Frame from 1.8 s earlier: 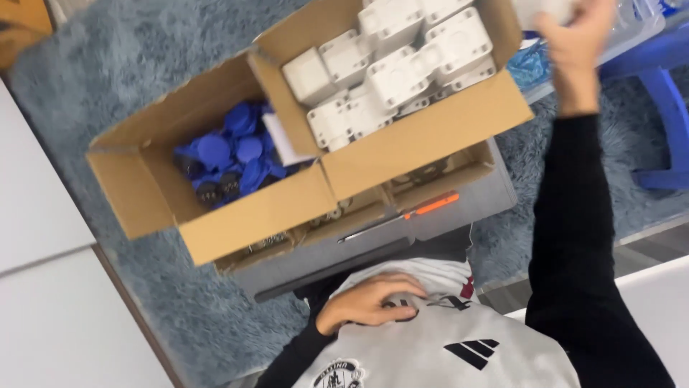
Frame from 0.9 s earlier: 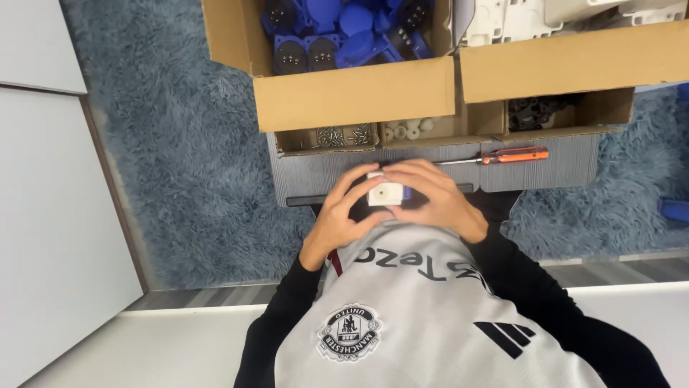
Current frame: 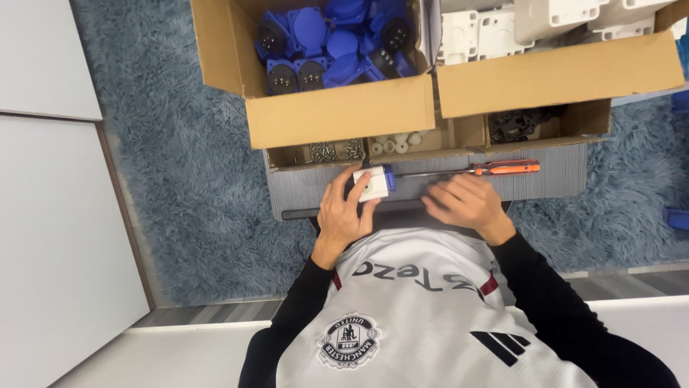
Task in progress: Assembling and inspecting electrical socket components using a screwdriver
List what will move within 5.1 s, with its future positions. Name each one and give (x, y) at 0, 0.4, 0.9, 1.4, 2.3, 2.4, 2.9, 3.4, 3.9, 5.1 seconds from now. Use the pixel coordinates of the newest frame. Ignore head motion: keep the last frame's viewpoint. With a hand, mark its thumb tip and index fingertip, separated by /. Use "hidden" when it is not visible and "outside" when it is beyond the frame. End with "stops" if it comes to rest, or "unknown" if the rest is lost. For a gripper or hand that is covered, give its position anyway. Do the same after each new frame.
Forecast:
white socket box with blue cover: (374, 182) (376, 166) (392, 169) (402, 176) stops
small white plastic gland nut: (367, 184) (370, 169) (384, 170) (395, 174) hidden hidden hidden hidden hidden hidden
left hand: (376, 199)/(368, 171) (380, 182)/(375, 156) (387, 178)/(397, 160) (402, 179)/(400, 168) (402, 188)/(409, 178) (396, 185)/(407, 181) (401, 188)/(409, 182) (394, 181)/(412, 177) (405, 189)/(408, 173) (394, 182)/(407, 175)
right hand: (428, 195)/(434, 190) (428, 178)/(434, 177) (404, 189)/(407, 163) stops

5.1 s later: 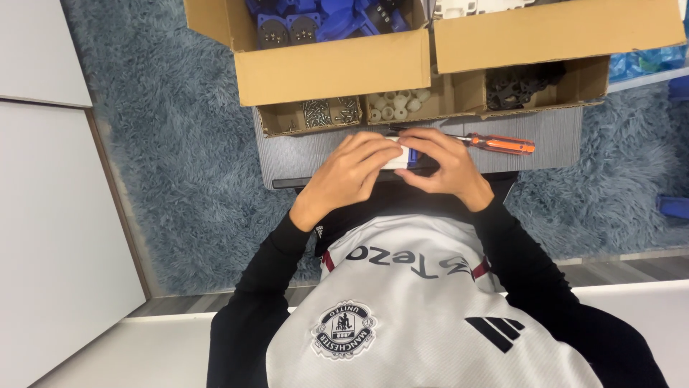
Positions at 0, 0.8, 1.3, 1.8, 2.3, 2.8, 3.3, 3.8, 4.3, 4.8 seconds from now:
white socket box with blue cover: (399, 155) (398, 154) (392, 153) (394, 153) (397, 149) (392, 156) (351, 153) (352, 55) stops
orange-handled screwdriver: (473, 140) (473, 140) (473, 140) (473, 140) (473, 140) (473, 141) (541, 161) (525, 81) (510, 68) (506, 68)
small white plastic gland nut: hidden hidden (372, 147) (393, 108) hidden hidden hidden hidden hidden hidden
left hand: (387, 161)/(401, 155) (392, 162)/(399, 154) (379, 151)/(380, 143) (386, 119)/(394, 116) (405, 168)/(401, 146) (407, 171)/(403, 146) (376, 173)/(364, 132) (373, 68)/(364, 26) (383, 68)/(361, 22) (382, 68)/(362, 21)
right hand: (396, 169)/(398, 142) (395, 168)/(397, 141) (394, 167)/(396, 142) (395, 167)/(397, 140) (439, 164)/(442, 144) (487, 150)/(492, 138) (574, 159)/(580, 154) (584, 91)/(582, 71) (562, 70)/(564, 57) (555, 54)/(543, 62)

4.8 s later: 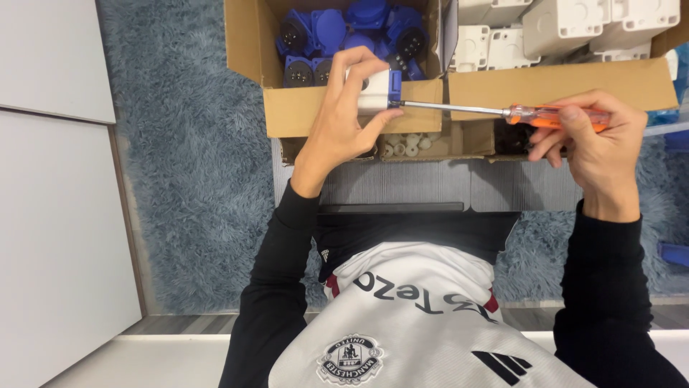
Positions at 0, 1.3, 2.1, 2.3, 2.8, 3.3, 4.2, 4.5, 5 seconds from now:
right hand: (560, 104)/(548, 110) (552, 108)/(554, 102) (549, 112)/(557, 102) (546, 120)/(560, 95) (546, 115)/(559, 96) (553, 104)/(559, 94) (554, 117)/(555, 94) (547, 113)/(560, 99) (552, 109)/(560, 99)

